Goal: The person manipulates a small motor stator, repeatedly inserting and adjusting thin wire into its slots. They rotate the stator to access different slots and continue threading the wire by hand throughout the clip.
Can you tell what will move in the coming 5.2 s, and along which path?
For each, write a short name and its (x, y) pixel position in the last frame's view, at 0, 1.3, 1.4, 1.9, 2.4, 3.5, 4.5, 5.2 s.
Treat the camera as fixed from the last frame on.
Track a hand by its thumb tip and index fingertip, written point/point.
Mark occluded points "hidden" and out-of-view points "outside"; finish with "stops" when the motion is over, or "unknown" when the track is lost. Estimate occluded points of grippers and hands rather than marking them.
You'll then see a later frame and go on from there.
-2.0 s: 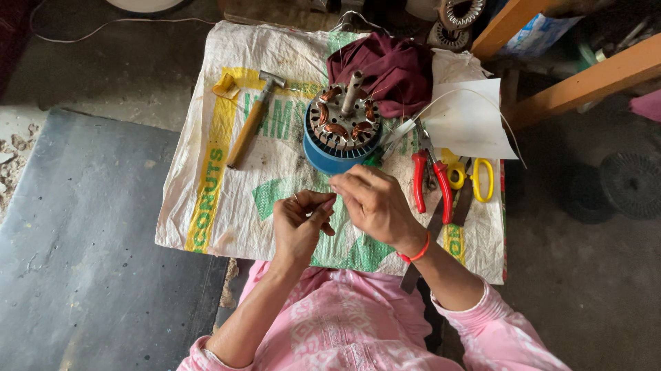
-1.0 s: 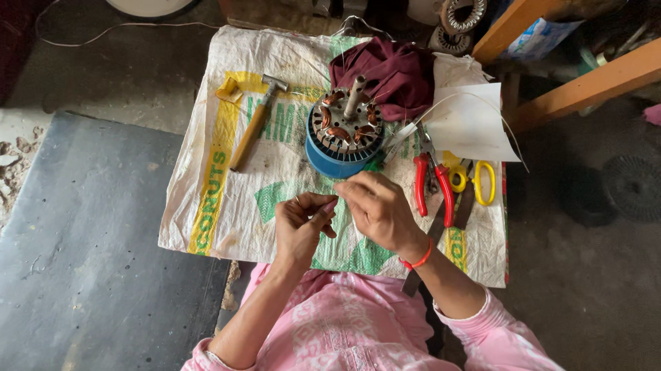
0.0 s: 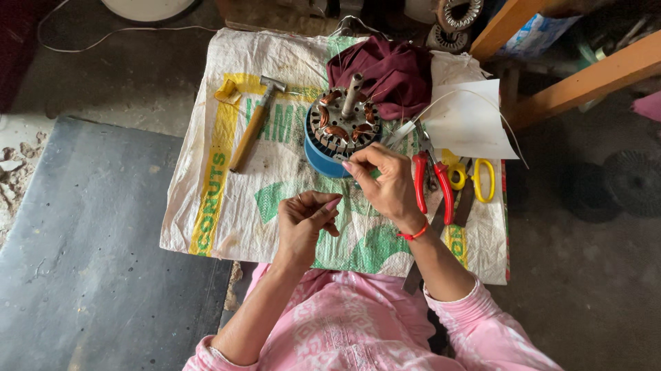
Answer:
small razor blade: (340, 160) (336, 188) (336, 182) (365, 149) (346, 159) (353, 149) (336, 184) (355, 148)
left hand: (336, 202)/(338, 200) (330, 203)/(334, 201) (331, 204)/(334, 201) (319, 210)/(330, 194) (320, 224)/(333, 202) (320, 212)/(329, 201) (325, 206)/(331, 198) (324, 202)/(331, 195)
right hand: (348, 163)/(351, 166) (341, 187)/(345, 184) (340, 182)/(343, 182) (373, 154)/(382, 158) (351, 160)/(352, 155) (361, 153)/(364, 148) (342, 184)/(343, 181) (352, 155)/(357, 156)

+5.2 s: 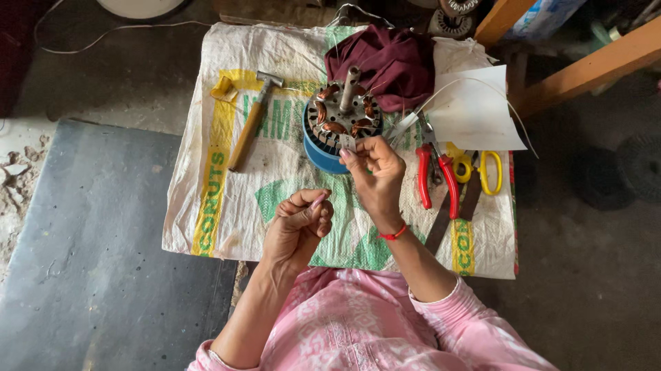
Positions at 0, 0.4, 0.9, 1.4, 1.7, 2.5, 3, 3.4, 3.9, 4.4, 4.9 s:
small razor blade: (347, 143) (318, 180) (344, 136) (336, 142) (329, 158) (323, 176) (326, 182) (337, 147) (336, 149) (339, 149) (366, 149)
thin copper wire lead: (330, 177) (319, 177) (327, 180) (327, 174) (329, 177) (327, 177) (331, 178) (332, 175) (332, 175) (333, 175) (316, 164)
left hand: (317, 201)/(325, 194) (307, 201)/(314, 193) (317, 211)/(319, 204) (315, 202)/(316, 197) (316, 204)/(318, 198) (314, 205)/(318, 199) (320, 205)/(323, 197) (320, 203)/(324, 197) (321, 205)/(324, 197) (321, 203)/(325, 196) (297, 196)/(298, 183)
right hand: (344, 151)/(349, 151) (329, 182)/(327, 182) (350, 145)/(349, 148) (342, 149)/(343, 151) (337, 162)/(338, 162) (327, 175)/(327, 173) (332, 184)/(331, 179) (343, 147)/(347, 151) (343, 150)/(346, 155) (346, 148)/(349, 154) (364, 157)/(368, 159)

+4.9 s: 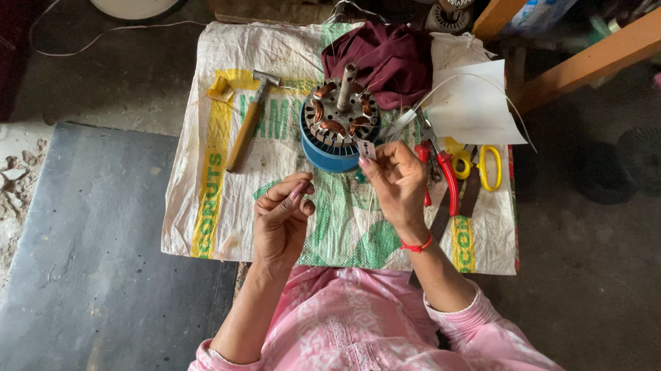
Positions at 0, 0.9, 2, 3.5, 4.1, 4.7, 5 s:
small razor blade: (367, 149) (325, 172) (346, 156) (346, 156) (335, 148) (339, 137) (337, 170)
thin copper wire lead: (316, 165) (317, 168) (333, 177) (331, 174) (332, 177) (331, 175) (325, 171)
left hand: (297, 197)/(299, 183) (299, 196)/(302, 185) (319, 209)/(329, 201) (317, 208)/(327, 199) (316, 224)/(321, 208) (321, 220)/(327, 203) (314, 198)/(318, 189)
right hand: (364, 157)/(368, 159) (334, 174)/(331, 175) (355, 159)/(356, 164) (356, 163)/(359, 165) (341, 147)/(343, 148) (350, 139)/(352, 138) (344, 175)/(345, 176)

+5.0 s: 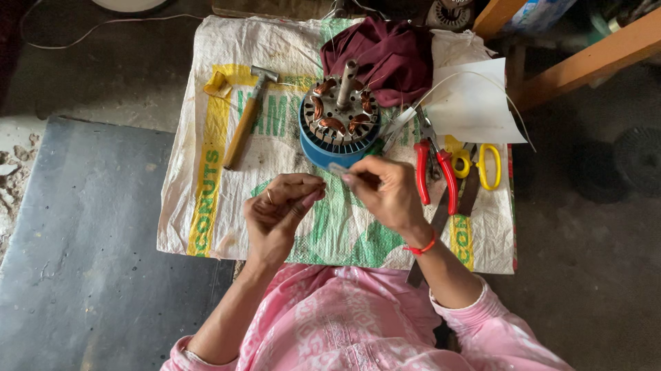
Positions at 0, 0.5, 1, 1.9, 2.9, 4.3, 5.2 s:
small razor blade: (338, 170) (330, 151) (320, 161) (326, 148) (323, 180) (435, 96) (390, 117)
thin copper wire lead: (326, 171) (324, 171) (321, 172) (313, 165) (325, 175) hidden hidden
left hand: (316, 199)/(319, 189) (310, 194)/(310, 188) (308, 197)/(308, 189) (294, 194)/(297, 180) (312, 201)/(313, 192) (283, 209)/(285, 196) (328, 153)/(311, 132)
right hand: (345, 175)/(346, 176) (338, 154)/(340, 162) (333, 161)/(333, 167) (332, 156)/(332, 161) (328, 182)/(329, 182) (434, 105)/(438, 113) (386, 124)/(388, 130)

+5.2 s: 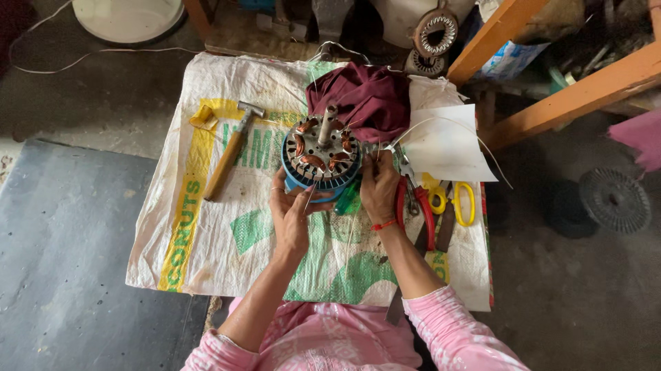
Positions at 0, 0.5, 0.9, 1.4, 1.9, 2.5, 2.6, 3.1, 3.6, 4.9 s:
small razor blade: (372, 150) (370, 148) (376, 147) (373, 145) (375, 146) (372, 145) (370, 145) (369, 145) (368, 145) (354, 171)
left hand: (310, 183)/(295, 162) (308, 183)/(287, 144) (281, 164)/(289, 134) (241, 174)/(237, 152) (198, 209)/(142, 162) (316, 174)/(331, 153) (319, 173)/(334, 151) (328, 172)/(337, 154) (325, 171)/(337, 156) (316, 183)/(319, 177)
right hand: (368, 157)/(369, 162) (368, 155)/(369, 161) (377, 151)/(377, 157) (373, 152)/(375, 157) (374, 152)/(375, 158) (371, 152)/(373, 158) (372, 152)/(373, 158) (371, 152)/(372, 156) (371, 153)/(372, 157) (359, 181)/(365, 172)

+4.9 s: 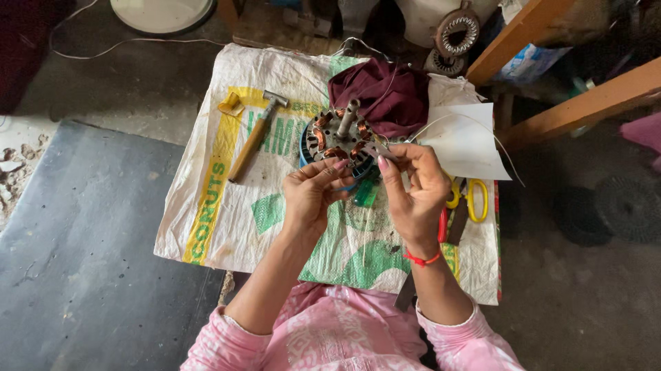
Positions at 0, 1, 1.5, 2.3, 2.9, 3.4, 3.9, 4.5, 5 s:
small razor blade: (377, 150) (371, 143) (370, 142) (348, 138) (343, 154) (374, 152) (354, 155) (311, 186) (315, 187)
left hand: (336, 166)/(340, 161) (328, 166)/(331, 167) (343, 168)/(324, 150) (343, 174)/(323, 155) (348, 182)/(327, 152) (325, 181)/(328, 176) (328, 183)/(333, 186) (310, 209)/(314, 212) (310, 215)/(316, 216)
right hand: (381, 160)/(388, 152) (373, 151)/(375, 143) (370, 147)/(370, 146) (348, 139)/(348, 138) (351, 159)/(352, 152) (379, 158)/(383, 160) (359, 159)/(362, 161) (320, 188)/(320, 184) (321, 192)/(323, 189)

